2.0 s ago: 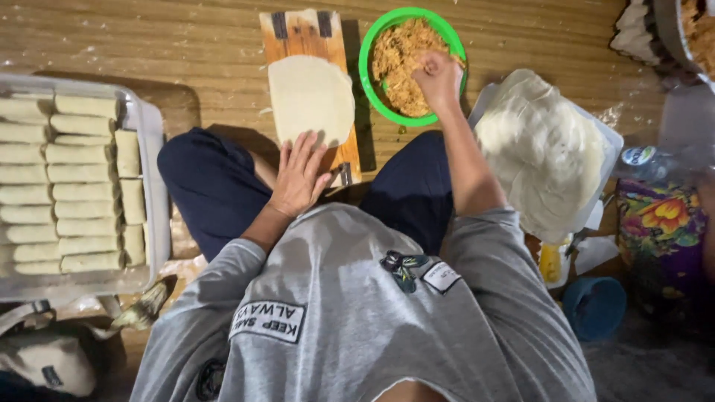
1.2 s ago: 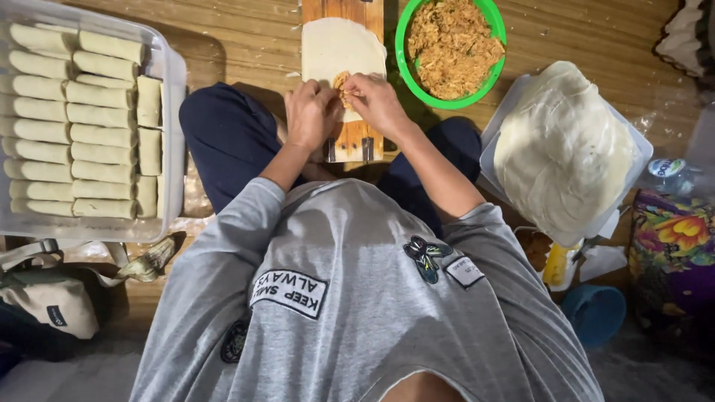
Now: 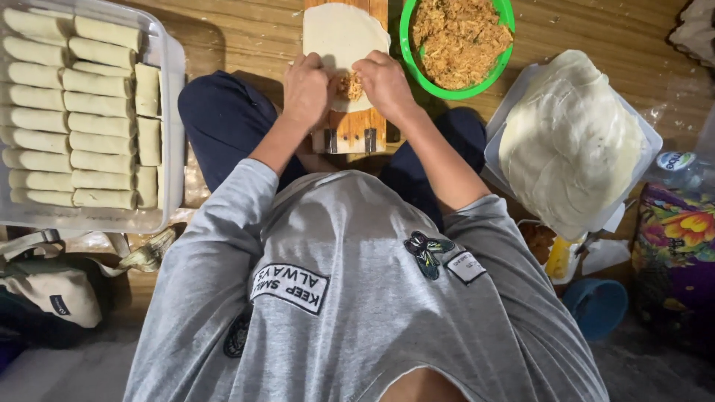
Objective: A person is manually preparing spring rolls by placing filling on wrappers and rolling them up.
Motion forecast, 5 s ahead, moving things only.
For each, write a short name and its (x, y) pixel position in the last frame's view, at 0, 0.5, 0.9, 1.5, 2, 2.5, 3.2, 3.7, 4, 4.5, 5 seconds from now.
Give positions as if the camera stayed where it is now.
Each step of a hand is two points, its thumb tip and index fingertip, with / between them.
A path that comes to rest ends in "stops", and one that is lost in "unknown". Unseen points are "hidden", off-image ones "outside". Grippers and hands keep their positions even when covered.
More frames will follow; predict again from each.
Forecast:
left hand: (335, 77)/(331, 76) (344, 92)/(340, 80) (334, 90)/(342, 71) (329, 100)/(331, 71) (356, 89)/(357, 81) (353, 95)/(355, 91) (343, 126)/(337, 112) (359, 113)/(350, 111) (341, 99)/(341, 84) (333, 87)/(332, 85) (331, 93)/(332, 62)
right hand: (362, 74)/(356, 73) (359, 95)/(356, 85) (364, 89)/(361, 87) (355, 98)/(353, 72) (363, 94)/(361, 92) (418, 73)/(422, 69) (341, 107)/(336, 70) (347, 96)/(346, 65) (361, 102)/(360, 99) (364, 86)/(363, 85) (363, 86)/(365, 81)

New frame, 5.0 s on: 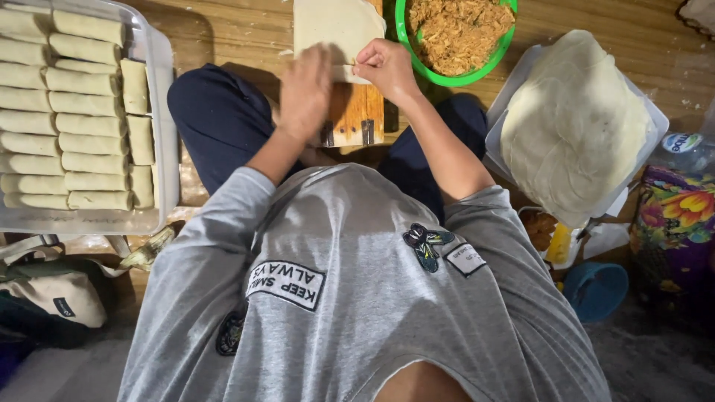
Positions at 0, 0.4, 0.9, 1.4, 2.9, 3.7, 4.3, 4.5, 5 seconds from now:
pale spring roll wrapper: (340, 42) (340, 44) (335, 44) (320, 37) (320, 37) (328, 42) stops
left hand: (324, 79)/(324, 45) (359, 111)/(355, 74) (356, 105)/(356, 76) (345, 97)/(344, 64) (296, 72)/(293, 80) (326, 86)/(326, 65) (342, 89)/(332, 70) (344, 95)/(330, 54) (326, 82)/(324, 69)
right hand: (358, 71)/(360, 65) (361, 74)/(360, 70) (371, 122)/(377, 105) (350, 127)/(366, 96) (315, 77)/(316, 79) (329, 36)/(334, 9) (360, 58)/(357, 43) (364, 80)/(362, 73) (337, 30)/(341, 37)

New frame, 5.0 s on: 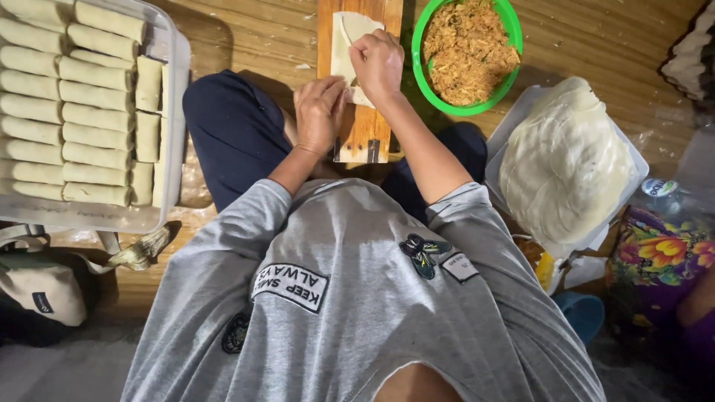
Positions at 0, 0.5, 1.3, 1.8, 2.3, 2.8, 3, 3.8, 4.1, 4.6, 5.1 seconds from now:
pale spring roll wrapper: (353, 60) (353, 60) (358, 56) (360, 54) (363, 49) (370, 41) (369, 32) (371, 59) (358, 107) (354, 105) (348, 117)
left hand: (345, 95)/(344, 83) (352, 105)/(350, 82) (348, 93)/(349, 78) (340, 74)/(351, 66) (347, 45)/(347, 39) (351, 53)/(353, 19) (352, 27)/(344, 18) (359, 54)/(358, 32) (341, 98)/(327, 90) (340, 106)/(350, 84) (329, 138)/(344, 86)
right hand: (357, 49)/(360, 56) (358, 54)/(365, 44) (374, 98)/(367, 89) (370, 75)/(369, 72) (379, 53)/(375, 49) (386, 57)/(384, 33) (389, 39)/(385, 32) (383, 55)/(381, 50) (372, 104)/(383, 105) (363, 117)/(358, 93) (349, 135)/(355, 93)

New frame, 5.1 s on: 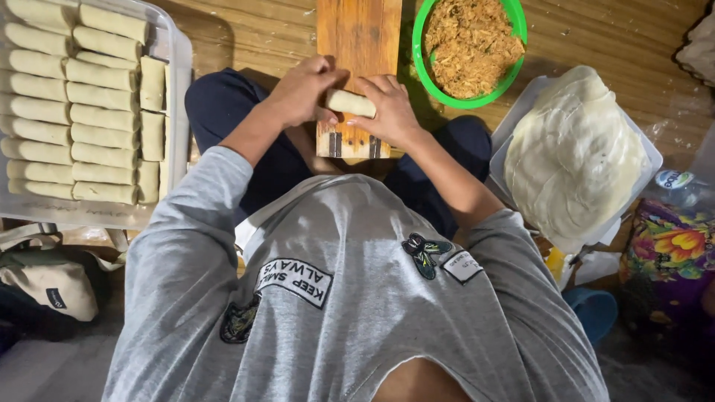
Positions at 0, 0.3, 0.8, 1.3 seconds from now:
pale spring roll wrapper: (351, 104) (348, 104) (326, 92) (110, 40)
left hand: (331, 126)/(346, 72) (330, 111)/(340, 95) (319, 107)/(306, 71) (88, 30)/(76, 33)
right hand: (352, 123)/(357, 79) (347, 113)/(346, 94) (328, 110)/(328, 82) (289, 109)/(280, 76)

